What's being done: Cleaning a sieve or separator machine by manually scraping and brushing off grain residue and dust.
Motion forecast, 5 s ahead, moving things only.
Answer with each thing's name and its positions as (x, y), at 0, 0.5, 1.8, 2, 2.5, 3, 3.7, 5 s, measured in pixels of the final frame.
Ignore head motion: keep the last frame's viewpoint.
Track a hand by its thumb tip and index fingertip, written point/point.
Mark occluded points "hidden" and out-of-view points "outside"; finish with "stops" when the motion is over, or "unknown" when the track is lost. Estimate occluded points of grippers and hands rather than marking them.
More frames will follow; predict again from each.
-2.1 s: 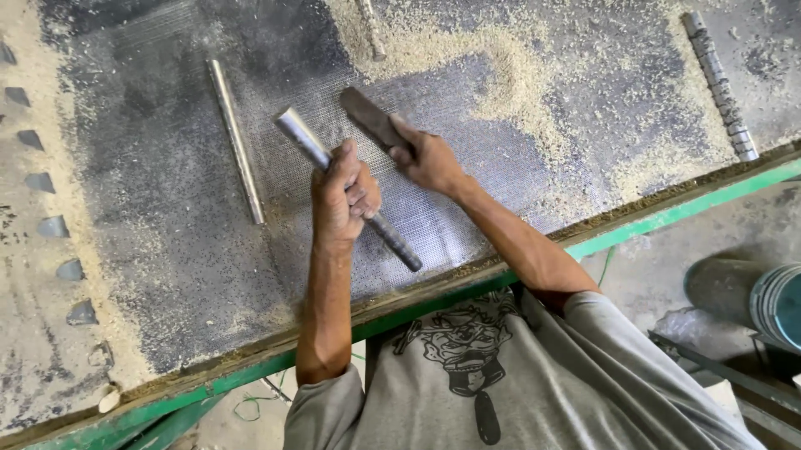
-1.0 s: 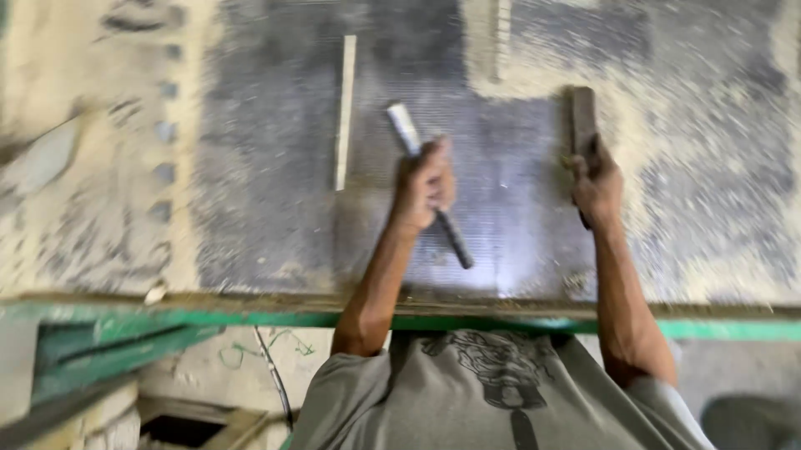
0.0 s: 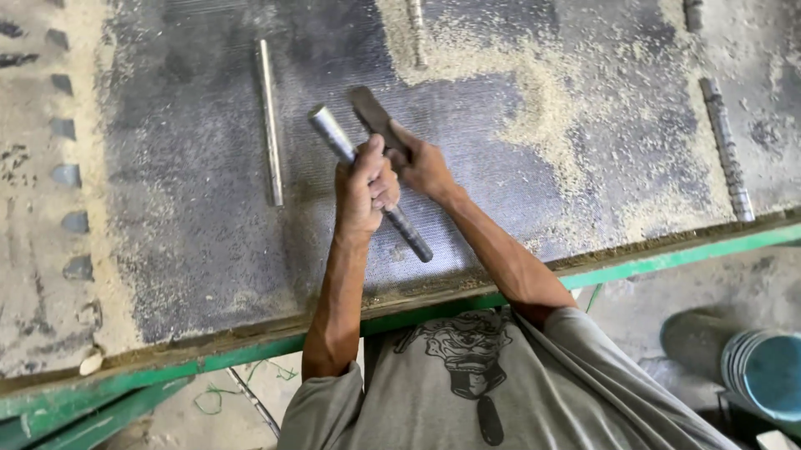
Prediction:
shiny metal tube: (372, 184) (373, 181) (333, 193) (334, 190) (341, 201) (363, 192) (369, 171) (356, 171)
dark wooden hand brush: (388, 134) (509, 120) (402, 136) (414, 215) (428, 243) (478, 205) (502, 223) (481, 162)
left hand: (376, 148)/(371, 183) (380, 147)/(373, 180) (310, 135)/(311, 166) (313, 137)/(313, 169) (312, 151)/(327, 191) (334, 144)/(346, 185) (365, 135)/(368, 170) (352, 133)/(349, 170)
right hand: (395, 152)/(399, 121) (502, 140)/(506, 117) (407, 154)/(393, 128) (420, 233)/(391, 220) (433, 251)/(402, 242) (491, 216)/(471, 206) (511, 229)/(497, 224) (490, 179)/(489, 150)

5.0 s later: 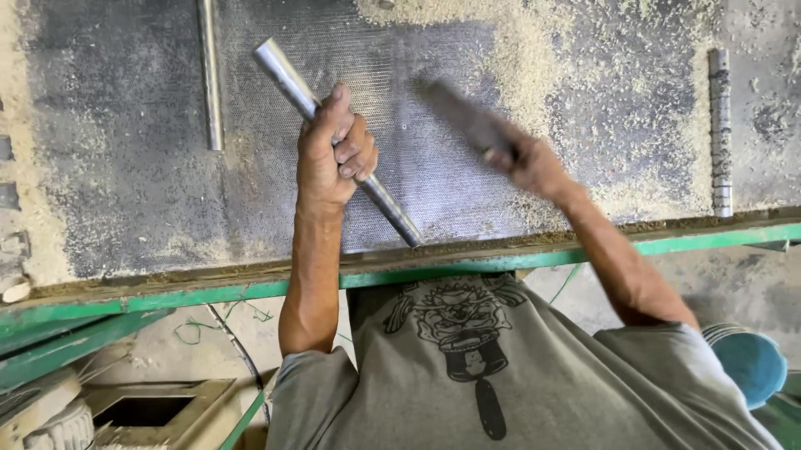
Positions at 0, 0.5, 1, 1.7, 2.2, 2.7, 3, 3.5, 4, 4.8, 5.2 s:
shiny metal tube: (340, 144) (343, 141) (333, 137) (347, 140) (353, 139) (357, 139) (349, 138) (340, 142) (328, 152) (367, 121) (478, 120)
dark wooden hand brush: (486, 131) (507, 54) (403, 53) (421, 60) (406, 132) (495, 110) (563, 88) (545, 173) (498, 194) (546, 141) (554, 158)
left hand: (336, 98)/(332, 141) (332, 90)/(332, 134) (322, 92)/(320, 131) (337, 95)/(334, 130) (343, 88)/(341, 125) (350, 88)/(344, 124) (342, 89)/(337, 125) (332, 91)/(331, 133) (323, 108)/(324, 145) (373, 85)/(369, 122) (478, 73)/(467, 111)
right hand: (493, 152)/(495, 118) (505, 76)/(514, 43) (400, 67)/(400, 29) (419, 81)/(415, 42) (413, 150)/(401, 114) (500, 132)/(498, 99) (562, 104)/(565, 82) (551, 190)/(541, 180) (515, 201)/(507, 200) (546, 165)/(548, 135) (558, 188)/(546, 158)

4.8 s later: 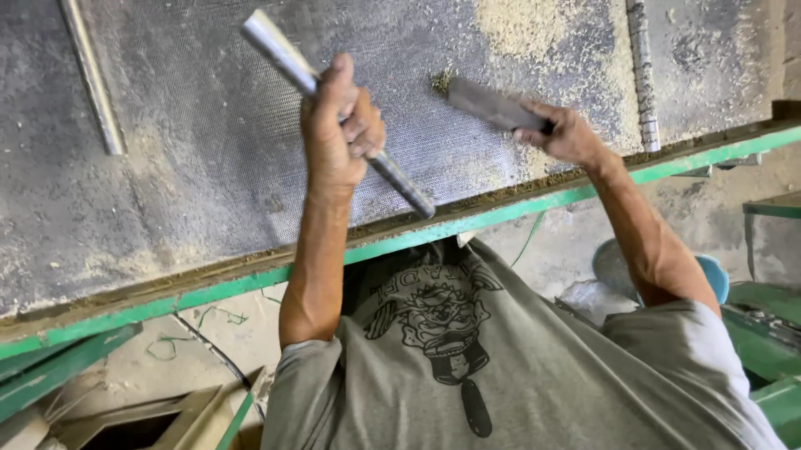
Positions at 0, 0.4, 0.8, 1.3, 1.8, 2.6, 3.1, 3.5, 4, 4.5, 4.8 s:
shiny metal tube: (340, 115) (469, 95) (471, 119) (405, 144) (406, 146) (398, 114) (401, 108) (391, 110) (388, 122) (387, 119) (387, 112)
dark wooden hand brush: (517, 114) (528, 131) (495, 128) (502, 80) (540, 86) stops
left hand: (343, 74)/(342, 115) (450, 51)/(441, 92) (419, 74)/(418, 114) (336, 85)/(352, 127) (359, 78)/(385, 96) (372, 57)/(389, 71) (376, 56)/(394, 69) (400, 112)/(389, 140) (402, 122)/(385, 148) (405, 132)/(382, 154) (404, 129)/(387, 144)
right hand: (520, 138)/(519, 107) (536, 161)/(520, 131) (495, 152)/(489, 114) (506, 99)/(522, 66) (473, 131)/(465, 112) (406, 133)/(398, 162) (407, 134)/(395, 158) (401, 137)/(391, 158) (398, 176)/(392, 197) (391, 178)/(403, 202) (392, 177)/(405, 197)

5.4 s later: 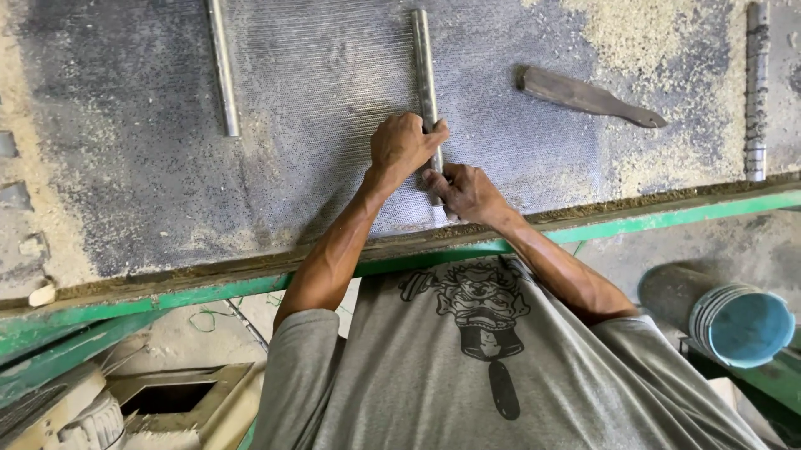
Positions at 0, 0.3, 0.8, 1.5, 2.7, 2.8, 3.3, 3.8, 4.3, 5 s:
shiny metal tube: (431, 112) (428, 109) (430, 110) (434, 101) (426, 84) stops
dark wooden hand brush: (591, 98) (591, 98) (591, 98) (591, 98) (522, 62) (518, 44) (495, 120) (602, 159) (542, 182) (548, 148)
left hand: (445, 128)/(422, 146) (444, 127)/(421, 146) (446, 129)/(421, 149) (465, 164)/(453, 136) (463, 54)/(477, 29) (453, 55)/(472, 25) (426, 137)/(426, 129) (532, 187)/(531, 175) (489, 187)/(503, 159) (482, 147)/(514, 125)
right hand: (426, 173)/(438, 198) (425, 174)/(440, 197) (425, 177)/(440, 201) (593, 72)/(646, 19) (501, 71)/(511, 32) (494, 61)/(502, 26) (489, 128)/(495, 112) (582, 191)/(565, 158) (532, 201)/(534, 172) (540, 158)/(536, 125)

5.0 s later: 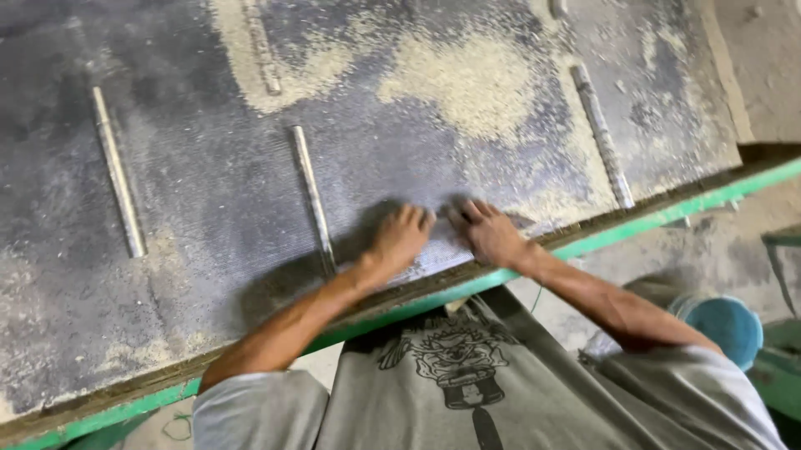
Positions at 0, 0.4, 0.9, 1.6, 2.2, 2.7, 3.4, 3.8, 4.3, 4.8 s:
dark wooden hand brush: (466, 221) (445, 223) (447, 233) (427, 141) (465, 139) (488, 154) (492, 82) (445, 205) (434, 67) (412, 58)
left hand: (410, 232)/(431, 208) (402, 238)/(418, 211) (393, 245)/(411, 217) (379, 154)/(388, 129) (415, 137)/(426, 121) (436, 159)/(451, 139) (450, 68)/(452, 59) (392, 210)/(402, 190) (389, 52)/(397, 38) (361, 69)/(369, 44)
right hand: (458, 232)/(445, 206) (450, 230)/(432, 208) (441, 246)/(432, 216) (419, 157)/(412, 125) (445, 151)/(451, 119) (479, 168)/(473, 143) (479, 93)/(481, 66) (432, 225)/(432, 192) (425, 77)/(419, 47) (391, 79)/(393, 38)

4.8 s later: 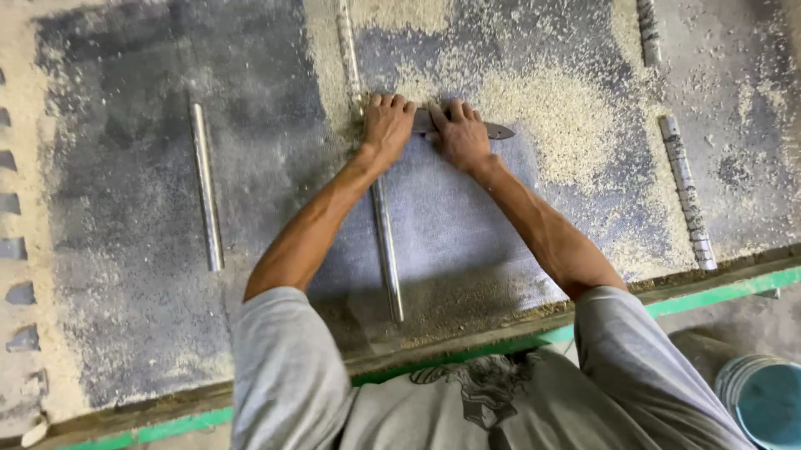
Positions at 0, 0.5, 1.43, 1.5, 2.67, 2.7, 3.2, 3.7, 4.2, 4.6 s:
dark wooden hand brush: (446, 124) (447, 104) (480, 128) (481, 156) (505, 140) (506, 124) (491, 274) (511, 185) (505, 194) (438, 291)
left hand: (397, 131)/(407, 110) (404, 88)/(414, 75) (448, 111)/(452, 100) (441, 143)/(448, 131) (463, 130)/(474, 116) (469, 112)/(477, 98) (447, 262)/(449, 256) (459, 182)/(465, 169) (452, 206)/(462, 187) (406, 330)/(394, 302)
right hand: (424, 142)/(429, 107) (430, 116)/(437, 85) (463, 132)/(476, 103) (461, 163)/(475, 131) (489, 149)/(498, 123) (493, 130)/(503, 108) (471, 286)/(477, 255) (508, 188)/(493, 165) (487, 212)/(486, 187) (426, 318)/(410, 296)

